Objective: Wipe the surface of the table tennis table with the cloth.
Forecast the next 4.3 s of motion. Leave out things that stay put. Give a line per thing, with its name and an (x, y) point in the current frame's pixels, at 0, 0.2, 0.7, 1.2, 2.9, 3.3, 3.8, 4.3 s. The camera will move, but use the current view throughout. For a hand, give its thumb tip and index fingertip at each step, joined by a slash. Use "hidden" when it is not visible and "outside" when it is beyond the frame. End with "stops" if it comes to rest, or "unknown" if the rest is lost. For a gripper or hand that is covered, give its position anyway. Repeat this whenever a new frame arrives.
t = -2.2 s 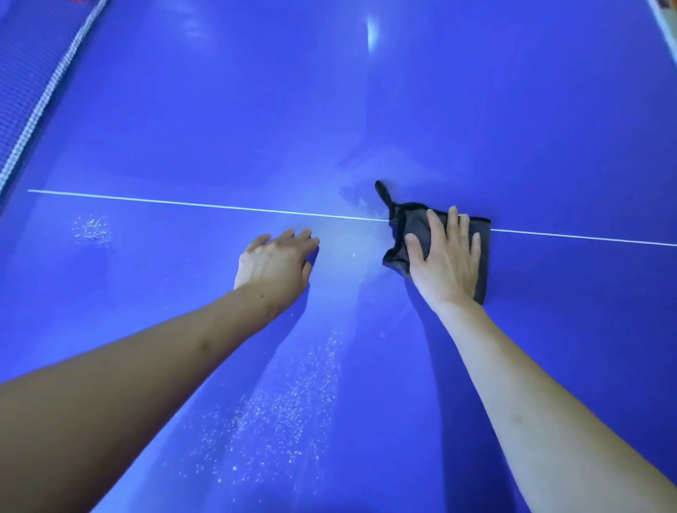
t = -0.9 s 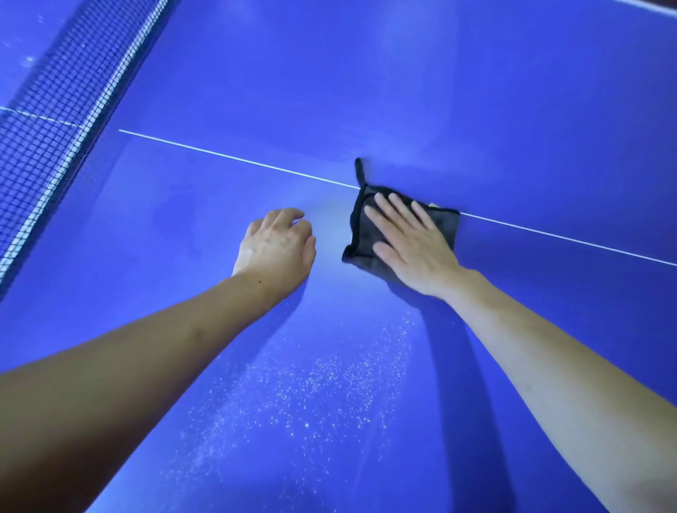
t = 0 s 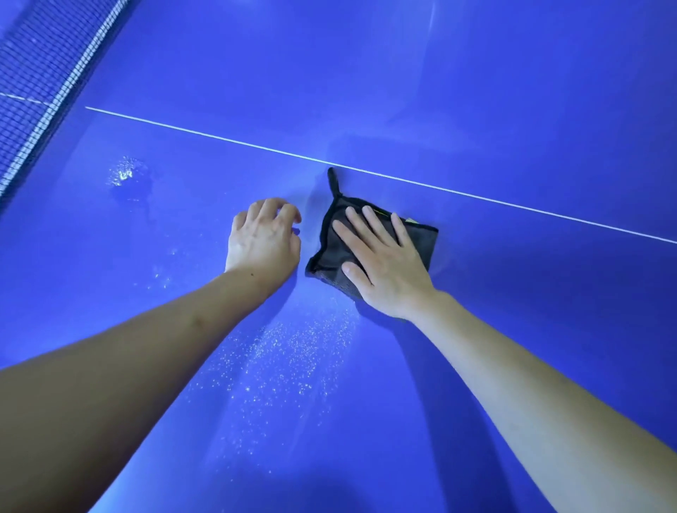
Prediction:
dark gray cloth: (370, 248) (380, 222) (358, 227) (317, 317) outside outside (239, 336) (275, 186)
left hand: (285, 233)/(291, 224) (287, 237)/(294, 225) (247, 274)/(252, 263) (198, 376)/(209, 359) outside outside (106, 395)/(122, 354) (164, 261)/(174, 238)
right hand: (349, 263)/(341, 223) (355, 227)/(347, 188) (327, 232)/(322, 195) (284, 326)/(280, 282) outside outside (207, 330)/(203, 293) (246, 174)/(245, 149)

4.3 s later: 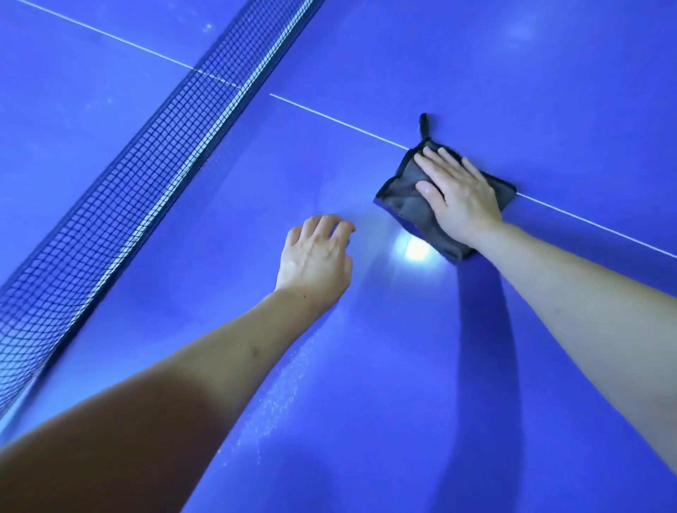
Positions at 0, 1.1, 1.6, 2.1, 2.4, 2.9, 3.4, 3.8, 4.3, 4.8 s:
dark gray cloth: (444, 199) outside outside outside (232, 373) (345, 189) (343, 171) (261, 277) (112, 476) outside
left hand: (334, 252)/(342, 231) outside unknown
right hand: (422, 183)/(420, 157) outside/(158, 477) outside outside/(109, 458) (190, 370)/(202, 321) (313, 177)/(320, 149) (307, 161)/(319, 131) (218, 275)/(234, 234) (56, 490)/(81, 424) outside

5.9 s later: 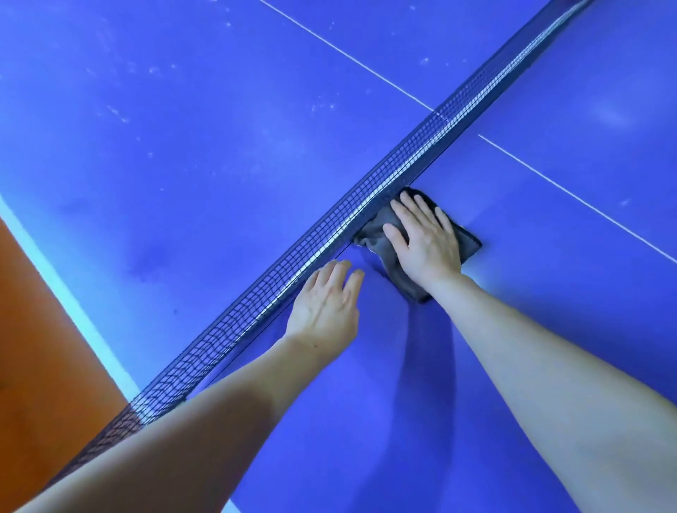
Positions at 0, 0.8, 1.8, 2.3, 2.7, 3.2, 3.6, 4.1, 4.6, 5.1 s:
dark gray cloth: (417, 243) (492, 166) (283, 451) outside outside outside outside (558, 359) (604, 280) outside
left hand: (343, 304)/(351, 278) (404, 239)/(410, 215) outside unknown
right hand: (390, 225)/(396, 203) (467, 153)/(473, 132) (242, 456)/(253, 399) outside unknown

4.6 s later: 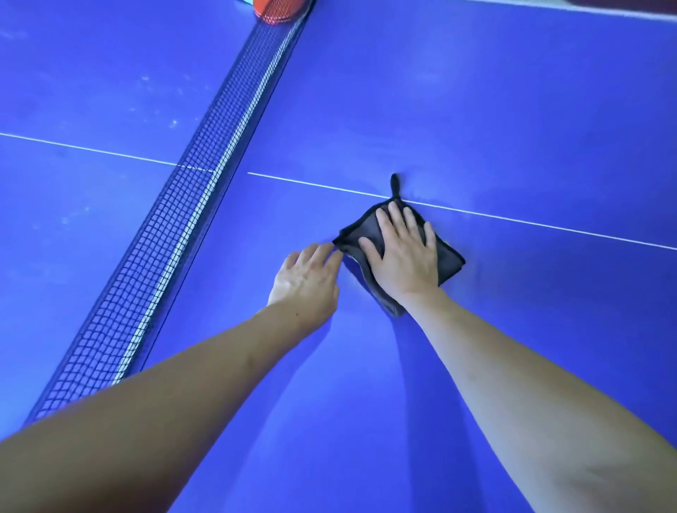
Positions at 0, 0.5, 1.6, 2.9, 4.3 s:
dark gray cloth: (399, 254) (480, 277) (319, 167) (535, 320) (243, 264)
left hand: (327, 277)/(335, 250) (376, 272)/(377, 249) (218, 238)/(221, 222) (391, 349)/(395, 328) (220, 360)/(225, 331)
right hand: (368, 238)/(386, 212) (452, 258)/(470, 233) (283, 166)/(296, 142) (498, 313)/(505, 279) (258, 288)/(255, 275)

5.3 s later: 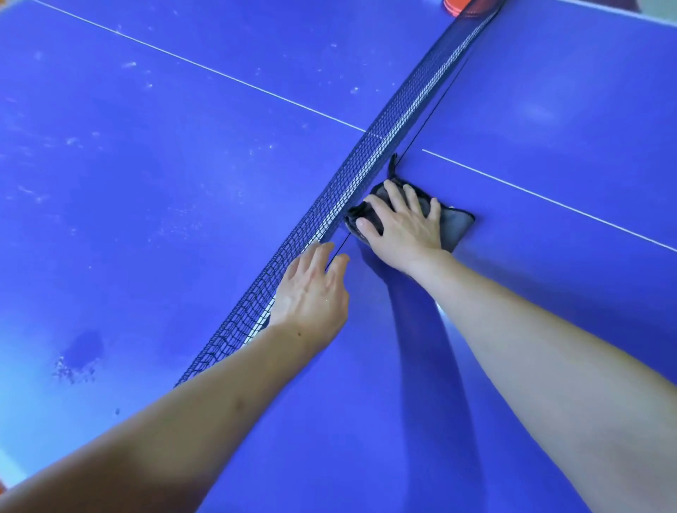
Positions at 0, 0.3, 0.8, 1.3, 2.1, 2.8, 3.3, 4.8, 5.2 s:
dark gray cloth: (408, 220) (451, 252) outside outside (378, 280) (620, 483) outside (372, 451) outside
left hand: (332, 282)/(337, 261) (365, 309)/(369, 284) (577, 447)/(570, 421) (565, 461)/(568, 435) (282, 352)/(283, 323) outside/(489, 485) outside outside/(258, 495) outside
right hand: (362, 218)/(369, 201) (406, 250)/(410, 233) (641, 395)/(642, 366) outside (330, 280)/(339, 263) (565, 474)/(560, 441) outside (319, 457)/(322, 427) outside

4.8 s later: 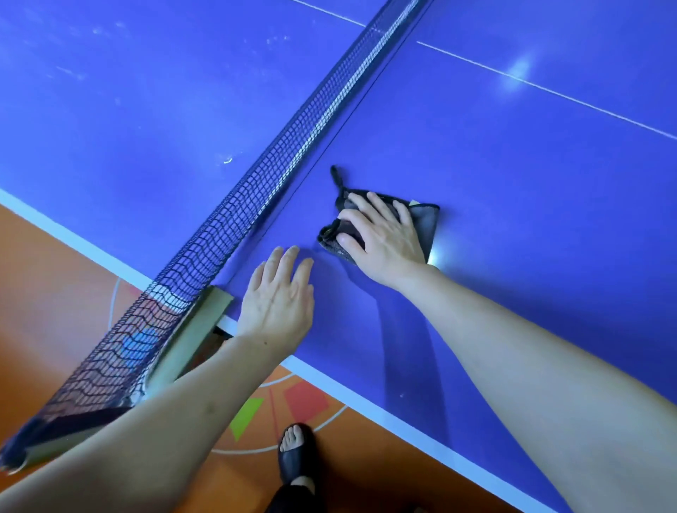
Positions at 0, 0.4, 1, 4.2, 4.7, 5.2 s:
dark gray cloth: (383, 231) (551, 326) (632, 430) hidden hidden outside
left hand: (303, 287)/(301, 266) (451, 365)/(440, 334) (490, 408)/(477, 373) unknown
right hand: (346, 234)/(345, 224) (511, 325)/(505, 310) (580, 411)/(576, 389) unknown

